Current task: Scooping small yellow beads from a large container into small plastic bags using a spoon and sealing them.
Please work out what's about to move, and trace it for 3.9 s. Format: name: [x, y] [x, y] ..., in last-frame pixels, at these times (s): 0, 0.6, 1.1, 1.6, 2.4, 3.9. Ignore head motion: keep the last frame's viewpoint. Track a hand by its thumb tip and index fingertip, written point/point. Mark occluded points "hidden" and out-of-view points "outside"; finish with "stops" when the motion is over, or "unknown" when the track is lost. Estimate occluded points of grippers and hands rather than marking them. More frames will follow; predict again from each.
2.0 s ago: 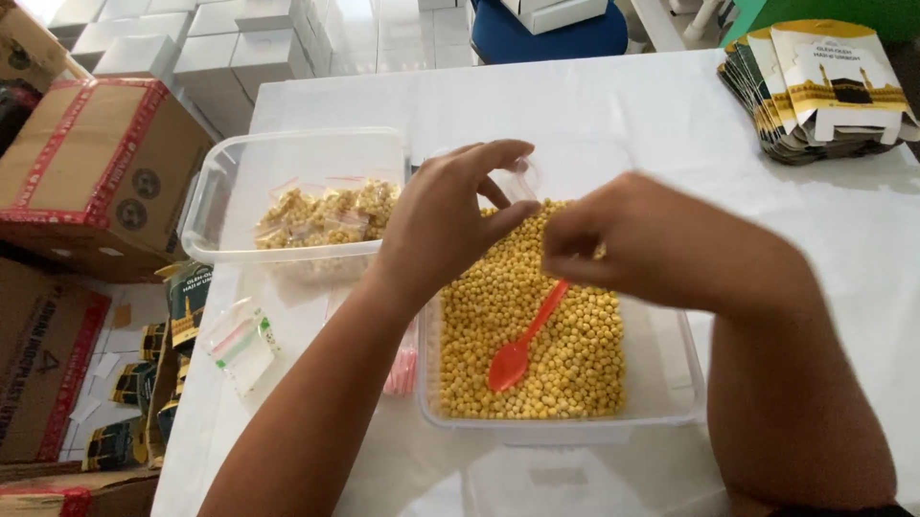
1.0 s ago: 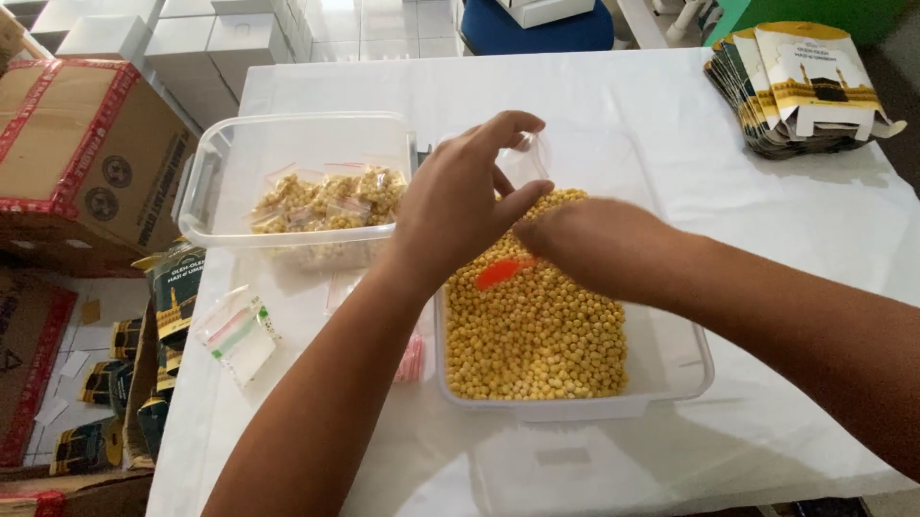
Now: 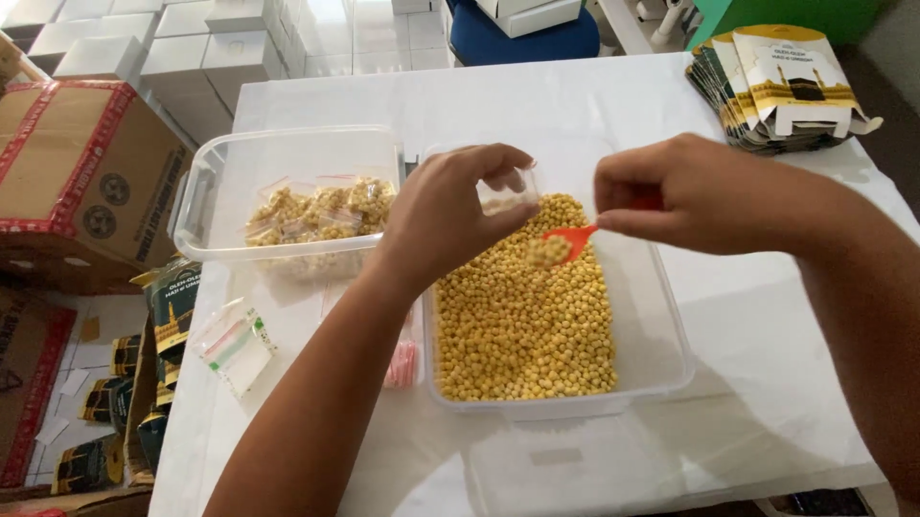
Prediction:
orange plastic spoon: [589, 230] [619, 186] [614, 175] [608, 175] [550, 326] [618, 167]
small clear zip bag: [510, 192] [514, 204] [516, 205] [519, 210] [516, 163] [514, 203]
left hand: [540, 204]/[529, 168] [548, 224]/[539, 175] [548, 223]/[540, 187] [551, 229]/[541, 186] [534, 166]/[523, 143] [553, 219]/[541, 184]
right hand: [602, 227]/[619, 235] [634, 182]/[656, 191] [632, 170]/[655, 178] [634, 170]/[654, 180] [567, 302]/[582, 315] [632, 166]/[659, 171]

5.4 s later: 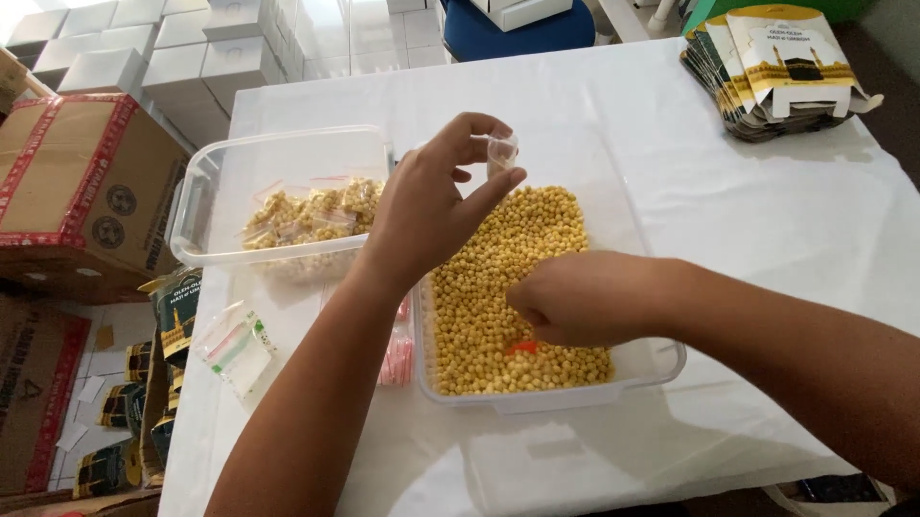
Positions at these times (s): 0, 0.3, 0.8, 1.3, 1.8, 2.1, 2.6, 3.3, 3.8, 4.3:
orange plastic spoon: [528, 345] [534, 308] [617, 174] [604, 159] [602, 165] [596, 167] [597, 165] [556, 288] [535, 307] [535, 307]
small clear zip bag: [502, 158] [498, 161] [498, 187] [503, 195] [504, 198] [503, 197] [505, 198] [508, 185] [500, 202] [503, 170]
left hand: [522, 173]/[505, 142] [521, 175]/[508, 144] [531, 196]/[526, 165] [532, 204]/[528, 178] [536, 219]/[526, 174] [537, 215]/[526, 172] [537, 216]/[526, 175] [534, 198]/[500, 187] [541, 200]/[483, 195] [501, 145]/[488, 157]
right hand: [543, 321]/[558, 327] [541, 299]/[568, 296] [631, 173]/[658, 178] [617, 159]/[644, 166] [617, 161]/[643, 168] [611, 163]/[631, 168] [611, 161]/[639, 167] [578, 266]/[591, 278] [513, 197]/[525, 187] [530, 144]/[535, 152]

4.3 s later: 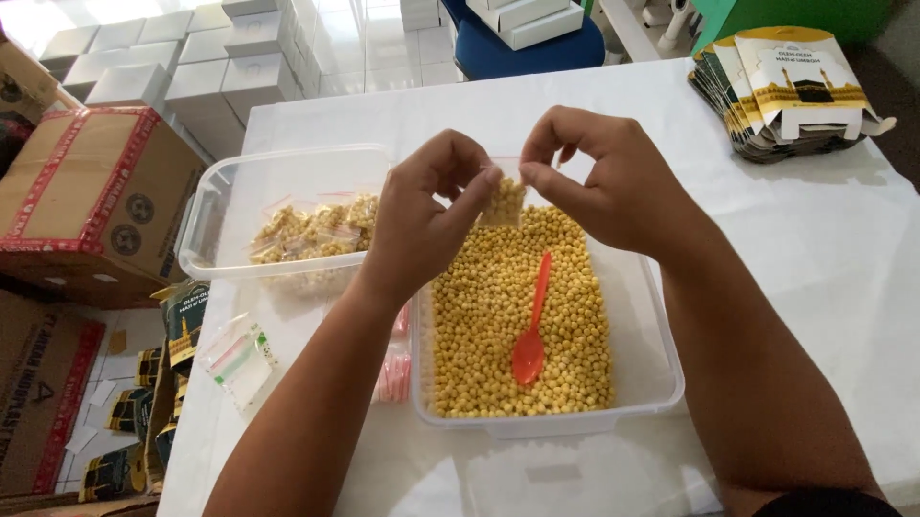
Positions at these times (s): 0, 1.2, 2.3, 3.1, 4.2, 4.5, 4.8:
small clear zip bag: [502, 194] [521, 208] [507, 197] hidden hidden hidden hidden
small clear zip bag: hidden hidden hidden [363, 316] [355, 324] [321, 254] [452, 168]
left hand: [499, 171]/[487, 182] [501, 189]/[497, 203] [515, 200]/[506, 195] [327, 187]/[307, 156] [337, 327]/[337, 327] [304, 265]/[308, 273] [484, 182]/[456, 190]
right hand: [529, 169]/[533, 177] [517, 192]/[524, 195] [539, 127]/[543, 172] [520, 151]/[534, 196] [513, 160]/[529, 202] [514, 166]/[525, 198] [501, 210]/[511, 197]

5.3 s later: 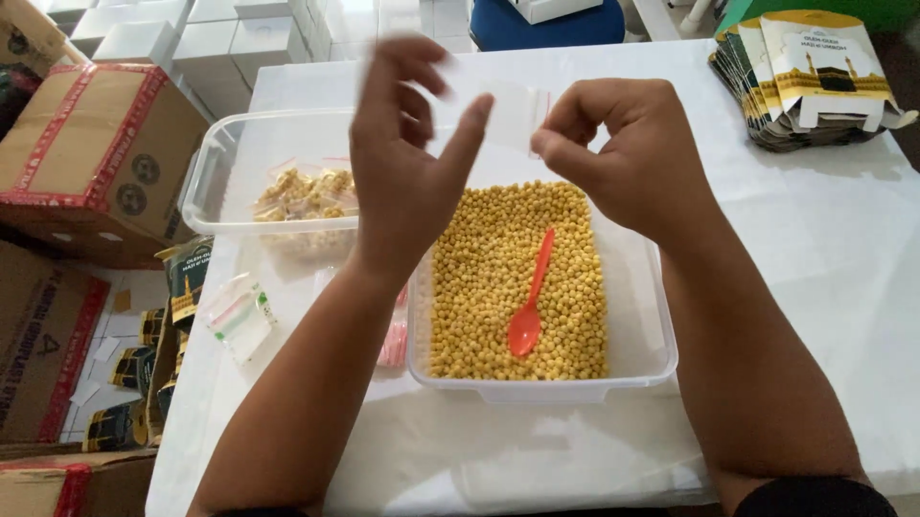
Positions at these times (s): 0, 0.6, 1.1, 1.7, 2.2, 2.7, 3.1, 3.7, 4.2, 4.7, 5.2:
orange plastic spoon: [532, 300] [532, 300] [532, 300] [532, 300] [532, 300] [532, 300] [532, 300] [534, 315] [531, 328] [526, 248] [520, 296]
small clear zip bag: [515, 118] [519, 144] [514, 142] [512, 152] [521, 150] [524, 153] [514, 161] [506, 161] [501, 165] [501, 161] [501, 155]
left hand: [487, 100]/[446, 69] [517, 132]/[516, 144] [516, 131]/[513, 140] [505, 149]/[492, 161] [505, 155]/[493, 162] [531, 166]/[531, 122] [534, 175]/[525, 136] [517, 182]/[509, 149] [516, 185]/[506, 147] [516, 184]/[508, 144] [516, 177]/[510, 138]
right hand: [539, 140]/[547, 154] [515, 148]/[529, 165] [509, 150]/[526, 160] [516, 148]/[523, 158] [533, 150]/[545, 155] [520, 158]/[550, 145] [537, 144]/[551, 126] [563, 270]/[559, 290] [540, 315]/[546, 313] [531, 229]/[530, 218] [520, 279]/[530, 290]

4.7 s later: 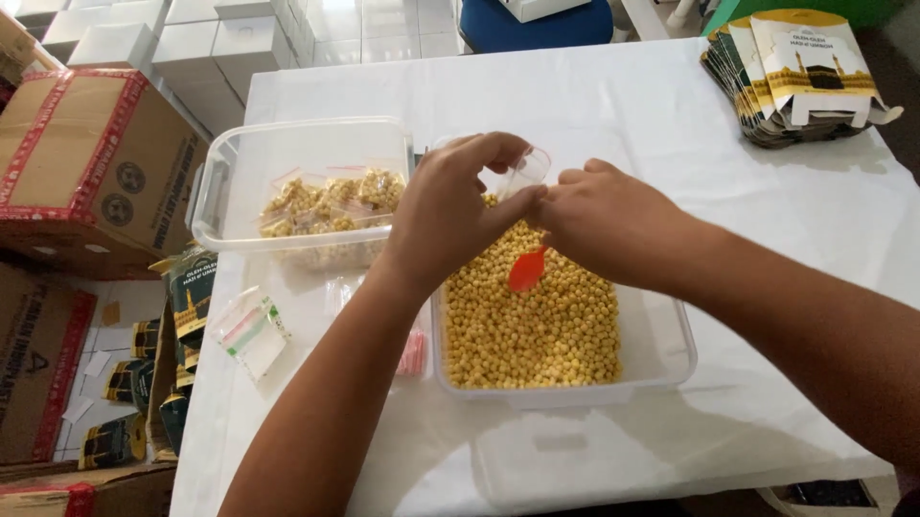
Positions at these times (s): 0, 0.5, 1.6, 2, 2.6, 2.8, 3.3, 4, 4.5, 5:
orange plastic spoon: [540, 253] [539, 297] [625, 157] [620, 158] [568, 326] [560, 319] [624, 199] [620, 147] [617, 158] [526, 311]
small clear zip bag: [523, 172] [523, 168] [522, 201] [522, 204] [527, 161] [527, 163] [522, 188] [527, 192] [520, 167] [520, 152]
left hand: [538, 194]/[528, 154] [538, 187]/[530, 148] [547, 214]/[546, 176] [552, 214]/[547, 179] [535, 180]/[530, 148] [538, 182]/[529, 148] [545, 199]/[544, 169] [545, 206]/[539, 164] [530, 177]/[517, 155] [526, 166]/[517, 138]
right hand: [547, 234]/[544, 223] [540, 285]/[549, 295] [638, 148]/[654, 157] [631, 146]/[656, 157] [571, 312]/[583, 313] [564, 301]/[569, 314] [641, 191]/[643, 197] [632, 137]/[649, 140] [626, 152]/[660, 143] [529, 296]/[537, 302]

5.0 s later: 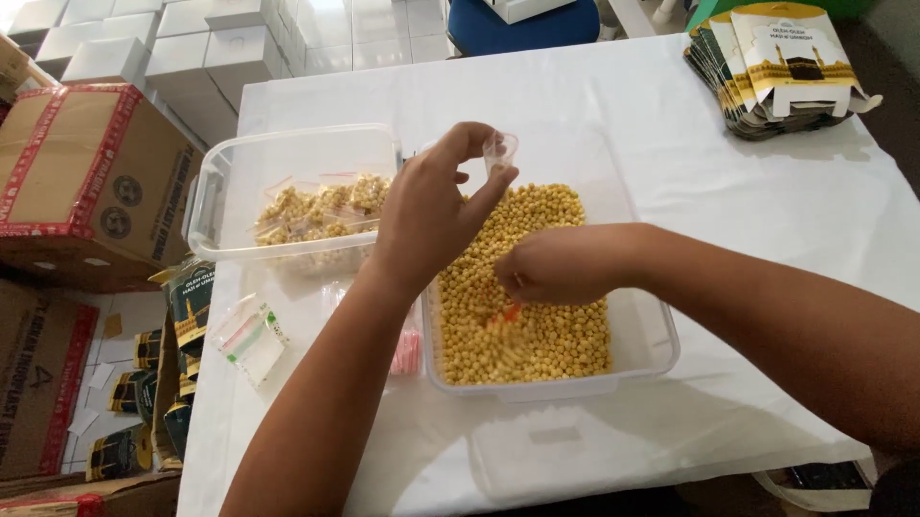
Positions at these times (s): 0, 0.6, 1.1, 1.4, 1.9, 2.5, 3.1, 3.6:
orange plastic spoon: [513, 309] [565, 229] [609, 147] [600, 152] [602, 149] [593, 148] [596, 191] [516, 283]
small clear zip bag: [499, 155] [497, 173] [505, 192] [506, 194] [507, 197] [503, 197] [507, 176] [507, 198]
left hand: [506, 169]/[496, 142] [520, 186]/[507, 157] [531, 205]/[521, 172] [534, 204]/[521, 172] [533, 207]/[524, 174] [531, 202]/[521, 173] [523, 192]/[497, 178] [538, 198]/[496, 185]
right hand: [517, 294]/[526, 300] [578, 219]/[595, 228] [636, 135]/[643, 146] [619, 143]/[634, 156] [622, 137]/[633, 146] [613, 134]/[625, 143] [618, 177]/[620, 178] [531, 188]/[532, 185]

